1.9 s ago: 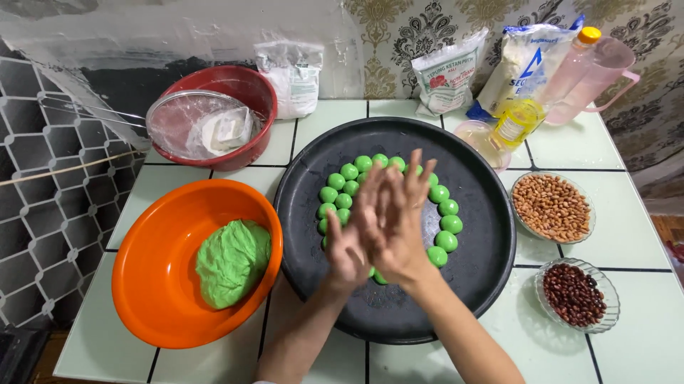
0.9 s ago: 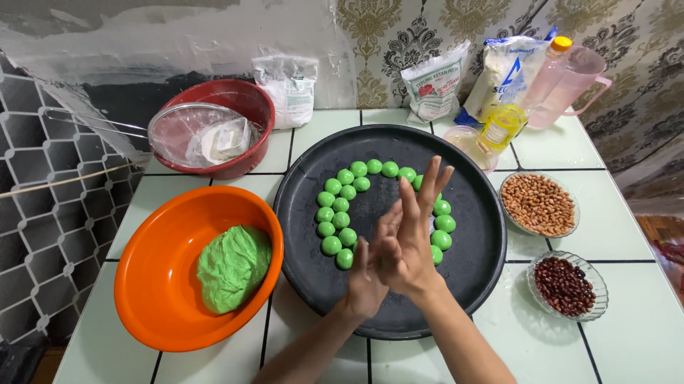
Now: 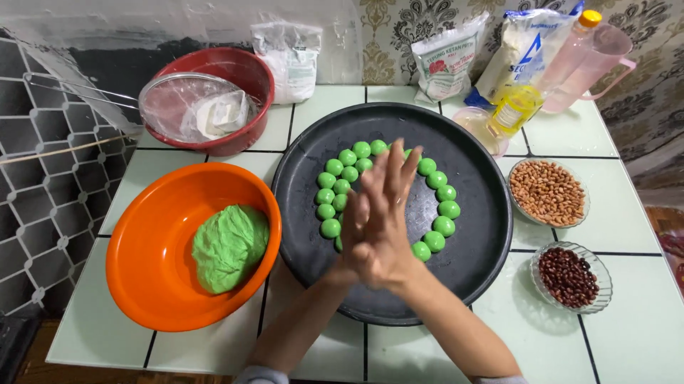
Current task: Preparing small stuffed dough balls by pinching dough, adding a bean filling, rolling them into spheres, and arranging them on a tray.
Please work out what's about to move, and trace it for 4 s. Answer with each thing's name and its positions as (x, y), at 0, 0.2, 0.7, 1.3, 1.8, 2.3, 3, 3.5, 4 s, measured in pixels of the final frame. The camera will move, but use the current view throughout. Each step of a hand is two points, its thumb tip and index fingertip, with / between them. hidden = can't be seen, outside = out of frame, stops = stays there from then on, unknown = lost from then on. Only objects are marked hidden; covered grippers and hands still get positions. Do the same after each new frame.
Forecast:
small green dough ball: hidden (376, 223) (375, 201) hidden hidden hidden hidden hidden (351, 212)
left hand: (346, 220)/(371, 178) (339, 193)/(379, 144) (341, 162)/(379, 119) (346, 176)/(386, 136) (324, 169)/(378, 140) (301, 161)/(355, 115) (337, 185)/(379, 158) (310, 181)/(365, 144) (297, 162)/(346, 119)
right hand: (362, 259)/(365, 175) (379, 191)/(399, 130) (367, 206)/(382, 148) (375, 200)/(388, 122) (351, 194)/(376, 121) (332, 218)/(358, 153) (350, 195)/(374, 118) (340, 203)/(363, 136) (323, 225)/(346, 158)

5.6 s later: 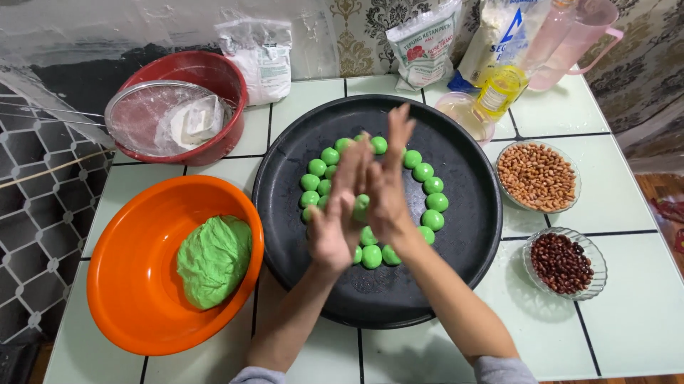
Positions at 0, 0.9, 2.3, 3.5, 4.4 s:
small green dough ball: (361, 207) hidden (379, 234) hidden hidden
left hand: (309, 209)/(350, 141) (451, 317)/(475, 209) (416, 278)/(415, 185) (271, 183)/(334, 137) (261, 181)/(328, 137)
right hand: (366, 173)/(394, 115) (444, 148)/(415, 119) (424, 214)/(401, 165) (315, 269)/(308, 216) (308, 255)/(311, 186)

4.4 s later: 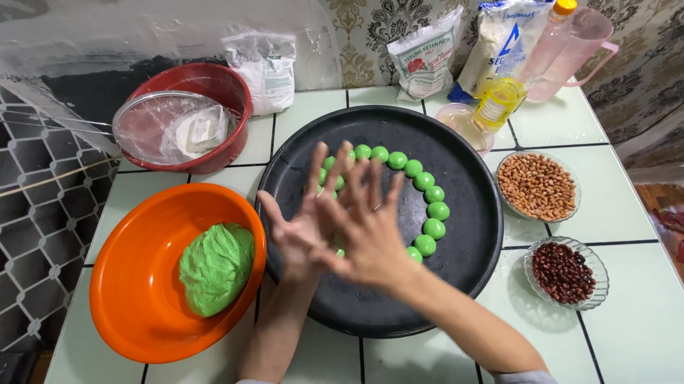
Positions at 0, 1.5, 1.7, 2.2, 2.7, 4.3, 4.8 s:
left hand: (264, 188)/(330, 145) (301, 170)/(347, 134) (303, 195)/(356, 185) (282, 186)/(344, 153) (261, 180)/(315, 134) (345, 213)/(360, 182) (290, 192)/(339, 166)
right hand: (310, 261)/(313, 193) (292, 277)/(299, 215) (332, 207)/(355, 145) (319, 226)/(337, 160) (309, 251)/(317, 174) (302, 218)/(321, 155) (306, 222)/(315, 155)

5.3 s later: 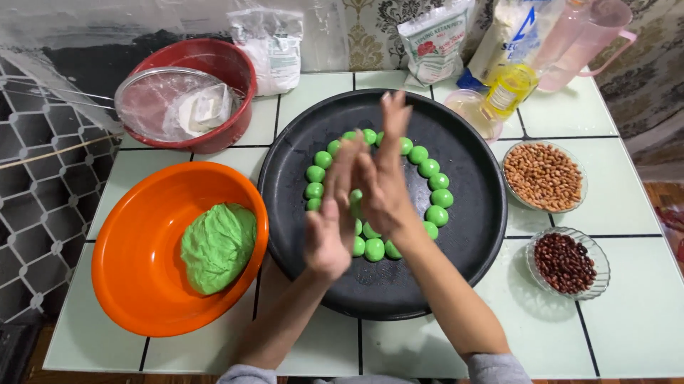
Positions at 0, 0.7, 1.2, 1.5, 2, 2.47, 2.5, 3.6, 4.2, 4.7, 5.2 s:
small green dough ball: (356, 198) (374, 212) (390, 228) (385, 229) (376, 231) (367, 232) (366, 230) (343, 213) (340, 213) hidden hidden
left hand: (310, 213)/(342, 145) (418, 251)/(413, 149) (423, 281)/(426, 183) (446, 293)/(446, 182) (432, 297)/(436, 190) (373, 292)/(360, 155) (381, 260)/(357, 146) (308, 170)/(353, 151) (305, 170)/(349, 151) (317, 183)/(356, 143) (324, 177)/(376, 144)
right hand: (360, 165)/(383, 106) (426, 167)/(370, 135) (445, 172)/(395, 144) (452, 167)/(402, 128) (390, 199)/(354, 177) (392, 192)/(368, 156) (401, 197)/(380, 156) (359, 223)/(346, 215) (366, 220)/(349, 210) (310, 267)/(308, 183) (317, 247)/(325, 160)

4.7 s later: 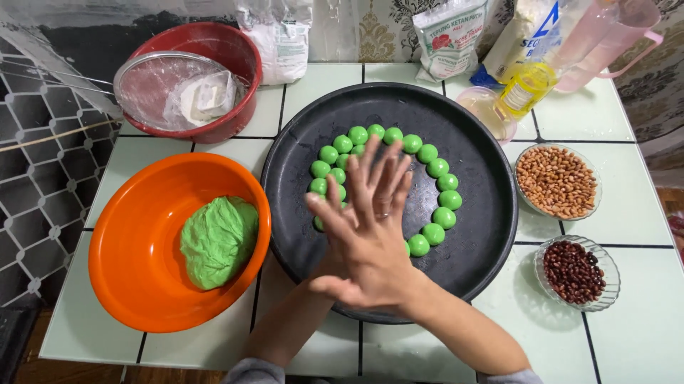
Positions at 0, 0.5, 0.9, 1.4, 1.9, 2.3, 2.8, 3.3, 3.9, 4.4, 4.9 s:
small green dough ball: hidden hidden hidden (365, 195) (386, 206) (404, 224) (397, 226) stops
left hand: (326, 181)/(368, 139) (334, 175)/(390, 141) (336, 172)/(386, 148) (324, 160)/(362, 144) (372, 171)/(393, 149) (368, 178)/(382, 162) (350, 173)/(363, 159) (347, 173)/(360, 159) (339, 168)/(352, 156) (324, 162)/(336, 149) (302, 157)/(313, 142)
right hand: (319, 275)/(318, 184) (326, 252)/(338, 159) (332, 242)/(337, 160) (379, 206)/(377, 174) (384, 227)/(390, 190) (408, 233)/(397, 216) (400, 238)/(391, 219) (396, 237)/(386, 214) (402, 239)/(395, 218) (400, 239)/(397, 220) (425, 232)/(415, 225)

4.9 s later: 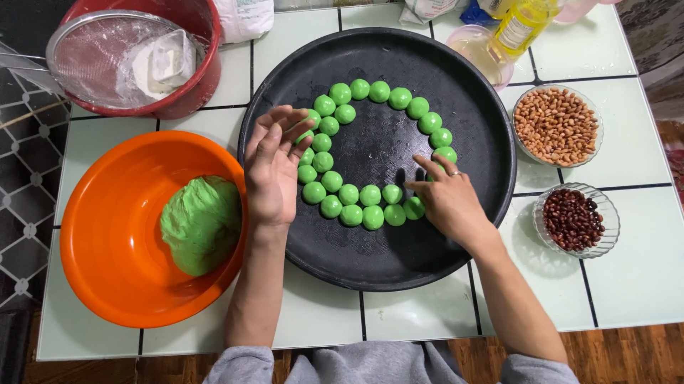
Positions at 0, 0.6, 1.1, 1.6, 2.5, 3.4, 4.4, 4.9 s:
large green dough lump: (201, 225) (201, 225) (201, 225) (204, 223) (193, 219) (199, 213) (188, 231) (183, 232)
left hand: (275, 127)/(287, 108) (300, 134)/(309, 113) (288, 227)/(290, 194) (219, 243)/(215, 197) (233, 217)/(231, 200) (221, 232)/(212, 223) (160, 201)/(169, 202) (162, 192)/(169, 180)
right hand: (419, 195)/(408, 188) (409, 190)/(404, 187) (370, 209)/(355, 206) (215, 200)/(207, 202) (216, 160)/(181, 141) (213, 170)/(190, 167) (212, 200)/(159, 162) (164, 212)/(197, 202)

